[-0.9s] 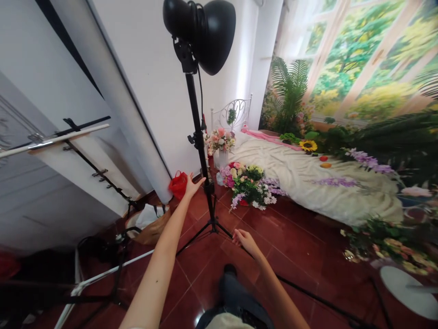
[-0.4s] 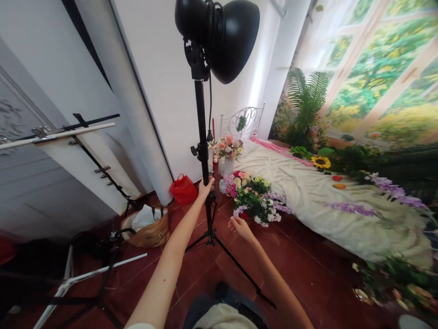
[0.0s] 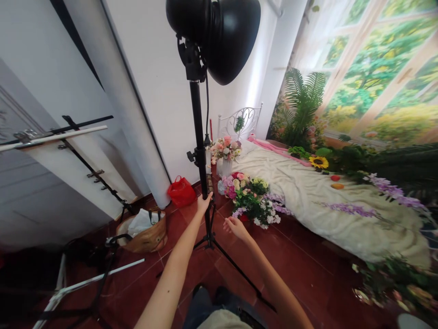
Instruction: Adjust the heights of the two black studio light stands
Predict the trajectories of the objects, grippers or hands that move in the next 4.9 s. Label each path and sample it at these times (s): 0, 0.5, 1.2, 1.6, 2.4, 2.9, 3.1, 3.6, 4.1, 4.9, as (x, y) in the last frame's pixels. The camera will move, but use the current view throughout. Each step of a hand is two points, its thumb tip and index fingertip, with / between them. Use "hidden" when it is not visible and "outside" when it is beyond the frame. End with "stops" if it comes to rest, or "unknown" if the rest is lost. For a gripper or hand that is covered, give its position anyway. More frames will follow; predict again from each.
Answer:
right hand: (224, 217)/(225, 224) (222, 207)/(220, 207) (212, 198)/(208, 195) (214, 201)/(209, 197) (208, 190)/(211, 196) (206, 194)/(210, 197) (208, 193)/(211, 200) (212, 200)/(213, 200) (216, 202)/(211, 197) (212, 197)/(208, 192)

